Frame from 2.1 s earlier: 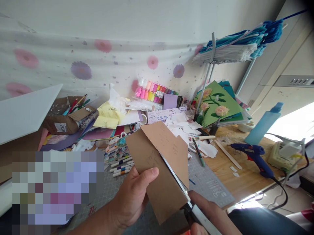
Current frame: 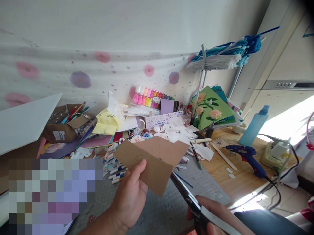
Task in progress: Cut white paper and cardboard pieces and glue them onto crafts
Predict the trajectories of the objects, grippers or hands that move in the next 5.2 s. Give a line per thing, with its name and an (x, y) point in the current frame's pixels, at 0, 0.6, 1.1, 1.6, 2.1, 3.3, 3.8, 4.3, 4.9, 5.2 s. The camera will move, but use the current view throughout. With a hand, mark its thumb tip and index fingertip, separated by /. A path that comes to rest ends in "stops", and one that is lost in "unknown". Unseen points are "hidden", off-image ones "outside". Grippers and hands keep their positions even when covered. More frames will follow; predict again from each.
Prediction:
large silver scissors: hidden hidden (212, 184) (206, 158) (204, 150) (217, 152) (202, 178) (194, 189) (196, 185) (197, 186)
large brown cardboard sheet: (166, 150) (100, 125) (78, 128) (67, 137) stops
brown cardboard strip: (145, 166) (54, 143) (21, 123) (159, 178) (179, 207) (176, 168) (146, 145) (157, 158) (160, 161) (160, 161)
left hand: (144, 160)/(143, 151) (83, 142)/(86, 135) (58, 125)/(67, 121) (159, 172)/(169, 175) (119, 197)/(118, 181) (159, 170)/(164, 171) (143, 155)/(140, 161) (151, 166)/(147, 181) (154, 170)/(149, 190) (153, 169)/(149, 192)

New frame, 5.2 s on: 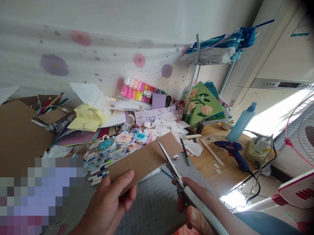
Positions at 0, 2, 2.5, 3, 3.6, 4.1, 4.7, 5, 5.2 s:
large silver scissors: (183, 187) (180, 190) (185, 189) (176, 171) (168, 158) (180, 157) (179, 160) stops
brown cardboard strip: (145, 161) (143, 171) (132, 161) (128, 158) (138, 164) (143, 167) (143, 168) (144, 170) (145, 171)
left hand: (136, 171)/(129, 197) (142, 174)/(136, 187) (133, 166)/(129, 176) (132, 165)/(131, 171) (140, 169)/(135, 165) (141, 171)/(136, 158) (140, 171)/(134, 158) (142, 173)/(135, 158) (142, 174)/(137, 158)
right hand: (187, 212)/(171, 188) (181, 204)/(175, 200) (199, 209)/(176, 188) unknown

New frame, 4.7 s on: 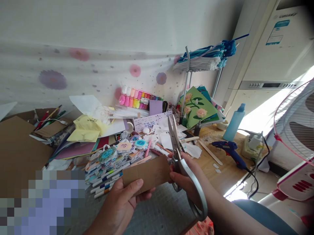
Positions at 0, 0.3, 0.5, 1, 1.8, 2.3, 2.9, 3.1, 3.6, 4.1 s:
large silver scissors: (181, 163) (181, 165) (181, 164) (181, 162) (182, 163) (178, 176) (176, 172) (178, 162) (174, 162) (175, 162)
brown cardboard strip: (147, 175) (148, 176) (148, 178) (151, 181) (152, 182) (138, 189) (141, 161) (146, 159) (151, 160) (153, 159)
left hand: (144, 178)/(137, 165) (146, 179)/(138, 165) (147, 180)/(140, 166) (147, 183)/(140, 167) (147, 183)/(143, 173) (147, 196)/(150, 175) (149, 184)/(149, 176) (148, 180)/(149, 176) (148, 179)/(142, 188) (149, 178)/(144, 186)
right hand: (170, 176)/(169, 162) (171, 181)/(170, 164) (171, 179)/(172, 162) (171, 178)/(174, 161) (172, 179)/(173, 162) (169, 187)/(164, 166) (162, 179)/(163, 172) (164, 173)/(169, 162) (162, 175)/(165, 159) (161, 174)/(163, 158)

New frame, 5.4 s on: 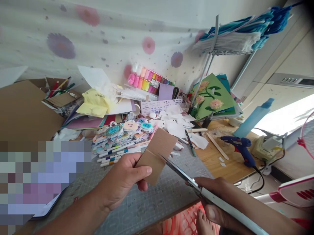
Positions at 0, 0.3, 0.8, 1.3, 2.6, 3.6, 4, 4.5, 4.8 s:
large silver scissors: (199, 189) (196, 188) (193, 189) (190, 189) hidden (205, 151) (209, 153) stops
brown cardboard strip: (157, 153) (158, 156) (158, 157) (156, 157) (155, 177) (150, 159) (155, 173) (171, 184) (180, 190)
small brown cardboard square: (150, 167) (152, 169) (151, 170) (151, 169) (155, 178) (150, 160) hidden hidden hidden
brown cardboard end piece: hidden hidden hidden hidden (170, 165) (170, 165) (168, 183) hidden hidden
left hand: (153, 169)/(154, 170) (154, 170)/(153, 172) (153, 170)/(153, 173) (153, 170)/(153, 170) (157, 179)/(156, 180) (153, 160)/(154, 161) (161, 179)/(159, 181) (174, 202)/(177, 194) (184, 194)/(185, 193)
right hand: (206, 218)/(189, 199) (202, 212)/(189, 200) (194, 207)/(181, 197) (188, 209)/(181, 195) unknown

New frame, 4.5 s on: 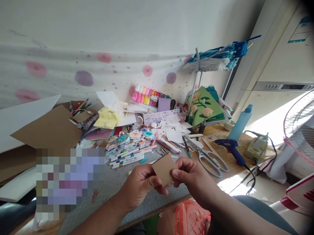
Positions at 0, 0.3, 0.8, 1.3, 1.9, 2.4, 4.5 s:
large silver scissors: (205, 155) (205, 155) (205, 155) (205, 155) (205, 155) (205, 155) (178, 172)
brown cardboard strip: (164, 170) (170, 172) (169, 169) (156, 148) (161, 161) (164, 163) (156, 156)
brown cardboard end piece: hidden hidden hidden (164, 176) (181, 139) stops
left hand: (164, 177)/(169, 178) (171, 173)/(175, 176) (181, 168)/(174, 177) (163, 147)/(158, 152) (170, 160)/(165, 170) (172, 165)/(168, 175) (163, 155)/(159, 164)
right hand: (171, 171)/(177, 175) (178, 175)/(183, 178) (182, 177)/(189, 185) (169, 190)/(167, 174) (169, 152)/(168, 150) (170, 161)/(169, 161) (184, 187)/(171, 172)

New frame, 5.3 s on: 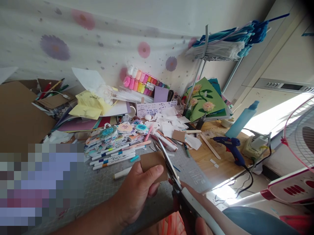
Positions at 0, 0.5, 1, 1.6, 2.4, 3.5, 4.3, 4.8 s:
large silver scissors: (180, 188) (185, 192) (198, 204) outside (179, 168) (186, 193) hidden hidden
brown cardboard strip: (154, 165) (157, 168) (163, 179) (174, 204) (173, 205) (155, 165) (160, 171) (161, 177)
left hand: (164, 166)/(159, 177) (168, 169)/(165, 174) (174, 183)/(165, 182) (184, 217)/(178, 218) (179, 224)/(172, 222) (165, 171)/(163, 180) (166, 182)/(159, 182) (167, 190)/(161, 194)
right hand: (177, 202)/(165, 184) (199, 222)/(171, 185) outside/(183, 198) outside (174, 198)/(173, 172) (188, 221)/(175, 197) unknown

